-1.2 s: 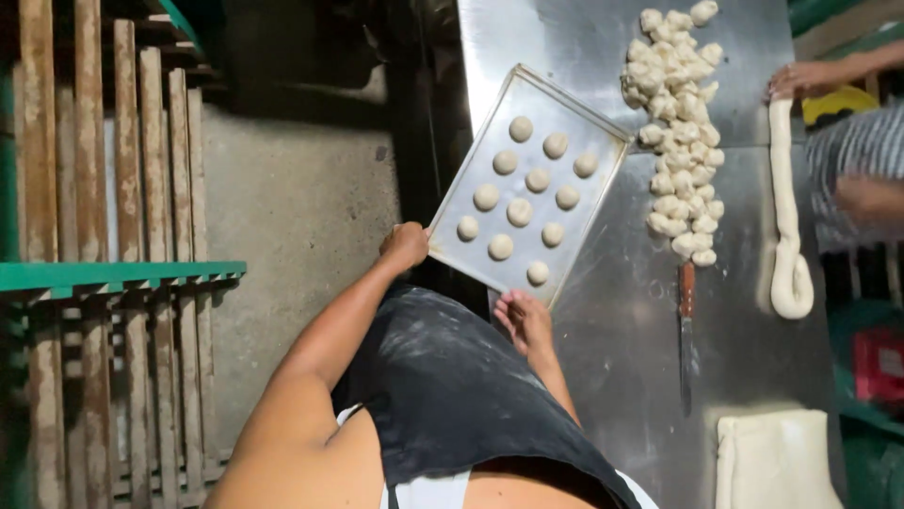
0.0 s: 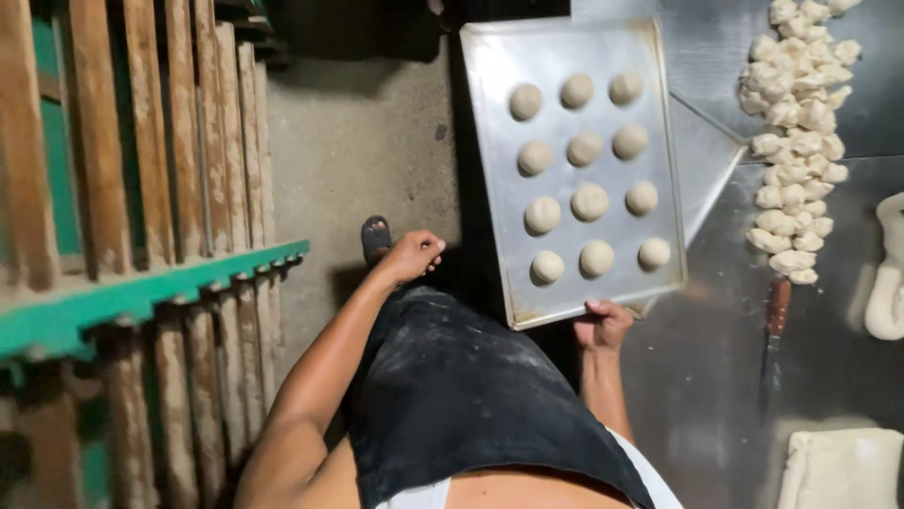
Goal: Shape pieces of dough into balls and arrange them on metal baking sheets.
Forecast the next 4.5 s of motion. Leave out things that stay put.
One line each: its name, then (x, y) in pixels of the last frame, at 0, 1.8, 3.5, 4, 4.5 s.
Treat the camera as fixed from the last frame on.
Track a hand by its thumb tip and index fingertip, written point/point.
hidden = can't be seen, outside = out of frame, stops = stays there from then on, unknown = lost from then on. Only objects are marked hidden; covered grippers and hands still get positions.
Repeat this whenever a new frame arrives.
metal baking sheet with twelve dough balls: (575, 170) outside hidden hidden hidden
left hand: (443, 244)/(442, 251) outside outside unknown
right hand: (598, 304)/(597, 291) outside unknown

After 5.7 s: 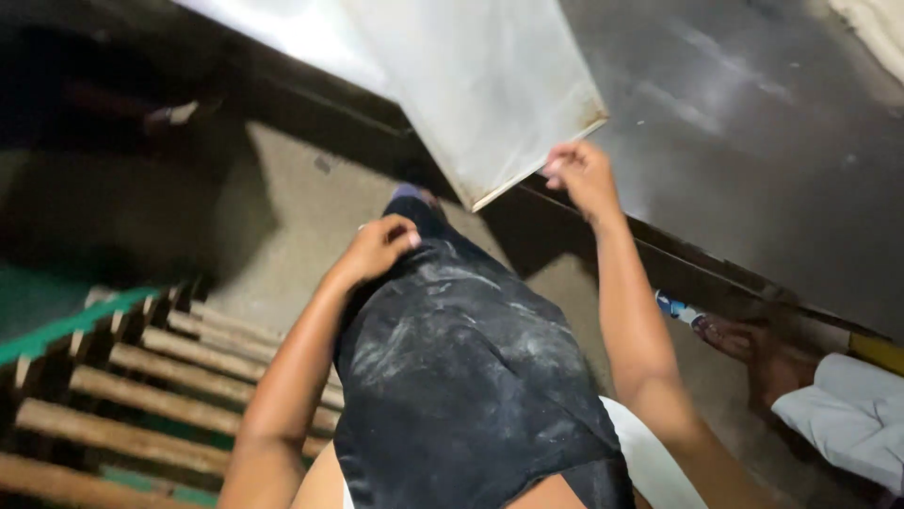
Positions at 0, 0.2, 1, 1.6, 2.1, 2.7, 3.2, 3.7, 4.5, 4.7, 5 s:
metal baking sheet: (473, 78) (448, 67) outside (407, 29) stops
left hand: (417, 244)/(415, 235) (418, 174)/(423, 178) (443, 71)/(432, 66) (568, 123)/(576, 107) (655, 121)/(659, 111) (669, 91)/(672, 79) (618, 93)/(620, 77) (641, 136)/(646, 123) (607, 107)/(612, 95) (653, 72)/(660, 54) (633, 137)/(648, 108)
right hand: (553, 164)/(552, 154) (580, 119)/(594, 109) outside (696, 136)/(707, 131) (695, 110)/(701, 104) (709, 101)/(720, 95) (732, 138)/(739, 128) (706, 139)/(712, 127) (724, 129)/(731, 116) (736, 107)/(754, 82) (679, 120)/(695, 95)

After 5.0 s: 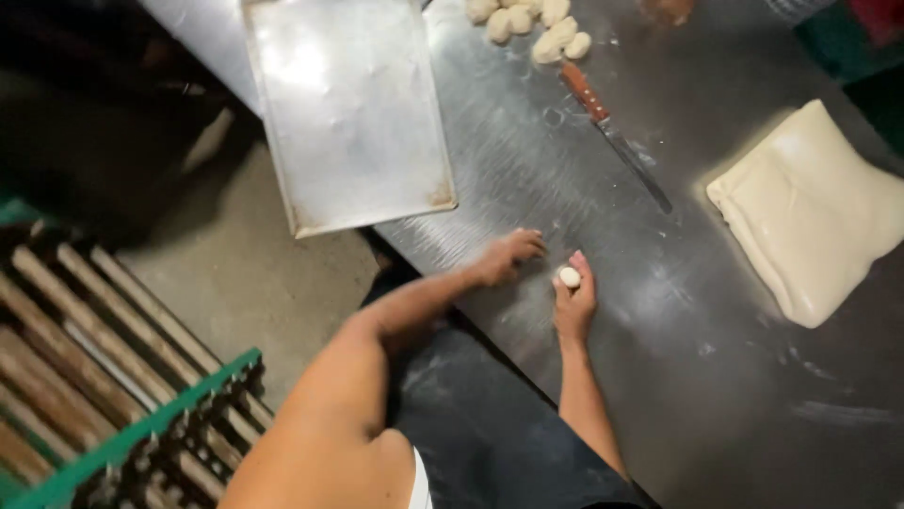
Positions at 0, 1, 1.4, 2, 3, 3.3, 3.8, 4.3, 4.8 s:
dough ball: hidden (343, 34) (359, 18) stops
dough ball: (569, 276) (354, 73) (369, 65) stops
left hand: (519, 270)/(538, 250) (329, 15)/(316, 5) (304, 17)/outside (435, 132)/(432, 110) (550, 267)/(565, 251) (553, 227)/(558, 217) (557, 272)/(570, 259) (638, 236)/(647, 227) (580, 226)/(590, 214)
right hand: (559, 274)/(581, 258) (315, 55)/(322, 28) (412, 1)/outside (436, 142)/(438, 114) (592, 312)/(601, 307) (634, 320)/(646, 327) (617, 327)/(625, 322) (672, 268)/(682, 260) (675, 320)/(687, 315)

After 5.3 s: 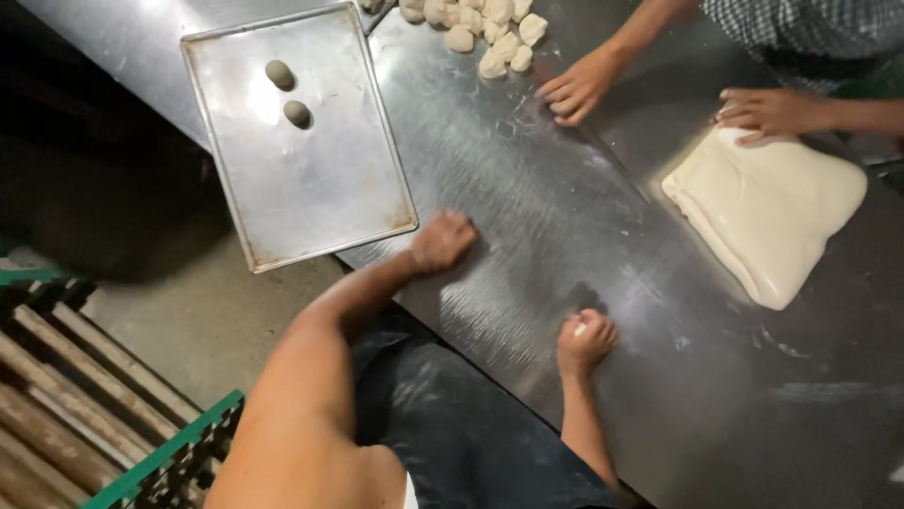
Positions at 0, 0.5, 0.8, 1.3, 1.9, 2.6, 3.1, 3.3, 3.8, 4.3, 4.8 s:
metal baking sheet: (299, 134) (299, 134) (299, 134) (299, 134) (275, 157) (270, 143) (254, 139) (239, 130) stops
dough ball: (278, 73) (278, 73) (278, 73) (278, 73) (278, 73) (278, 73) (224, 71) (214, 76) stops
dough ball: hidden hidden (324, 181) (295, 165) (304, 181) (296, 173) (264, 165) stops
dough ball: (579, 328) (521, 267) (532, 256) (307, 206) (325, 219) (316, 211) (290, 206) stops
small clump of dough pieces: hidden hidden hidden hidden hidden hidden hidden hidden (281, 18) (458, 132) (489, 137)
left hand: (471, 249)/(477, 238) (459, 256)/(477, 240) (332, 187)/(315, 161) (268, 172)/(255, 151) (234, 235)/(233, 243) (299, 172)/(291, 163) (243, 81)/(226, 73) (204, 126)/(169, 112) (200, 249)/(186, 243) (426, 96)/(427, 87) (494, 160)/(491, 137)
right hand: (572, 308)/(579, 303) (508, 272)/(524, 252) (507, 257)/(525, 240) (272, 208)/(264, 181) (359, 152)/(376, 151) (300, 215)/(292, 188) (365, 167)/(369, 147) (326, 87)/(324, 56) (307, 37)/(292, 17) (481, 135)/(481, 128) (497, 169)/(510, 143)

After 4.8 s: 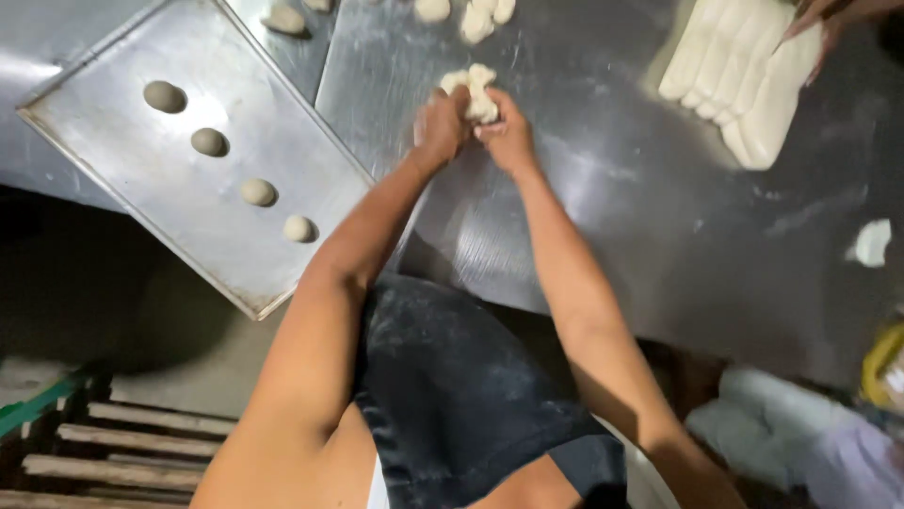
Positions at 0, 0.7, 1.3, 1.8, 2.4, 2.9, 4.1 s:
dough ball: hidden (560, 131) (571, 271) hidden hidden (618, 206) hidden
left hand: (481, 114)/(472, 90) (479, 108)/(469, 95) (481, 231)/(472, 219) (465, 238)/(467, 228) (500, 209)/(505, 197) (470, 190)/(471, 177) (497, 237)/(502, 222)
right hand: (484, 122)/(491, 90) (547, 103)/(543, 101) (560, 233)/(572, 233) (544, 253)/(550, 249) (550, 203)/(554, 193) (591, 200)/(601, 190) (586, 240)/(590, 235)

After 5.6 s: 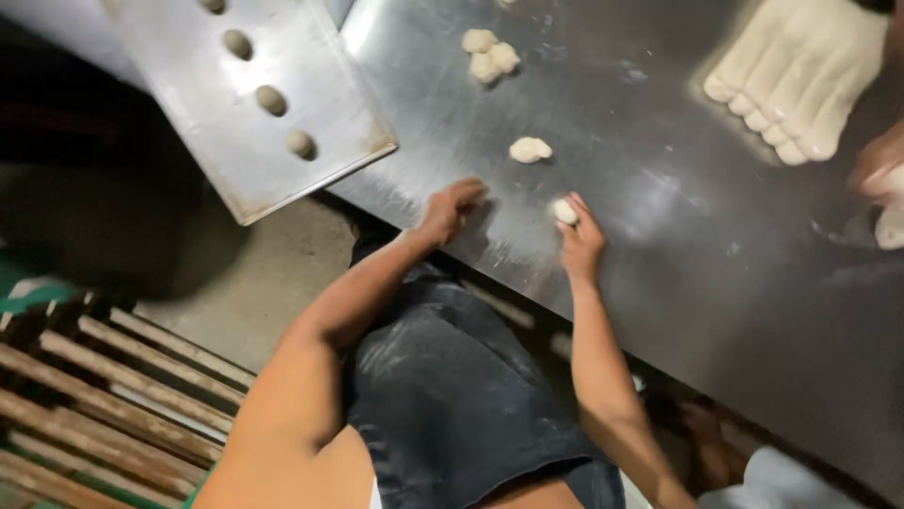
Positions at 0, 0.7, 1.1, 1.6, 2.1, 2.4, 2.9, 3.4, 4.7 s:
dough ball: hidden (149, 41) (145, 10) (147, 2) stops
dough ball: (565, 212) outside outside outside stops
small dough piece: outside outside outside outside (390, 139) (404, 145) hidden hidden hidden
small dough piece: hidden outside outside (358, 27) (380, 132) (505, 146) hidden hidden (606, 194)
left hand: (469, 206)/(480, 190) (196, 66)/(169, 45) (195, 42)/(174, 29) (169, 127)/(132, 111) (359, 111)/(358, 99) (412, 141)/(406, 130) (421, 195)/(430, 184) (517, 171)/(522, 157) (489, 139)/(491, 128)
right hand: (560, 219)/(571, 197) (276, 17)/outside outside outside (373, 130)/(375, 98) (516, 133)/(507, 136) (564, 250)/(568, 241) (556, 165)/(562, 157) (605, 184)/(613, 186)

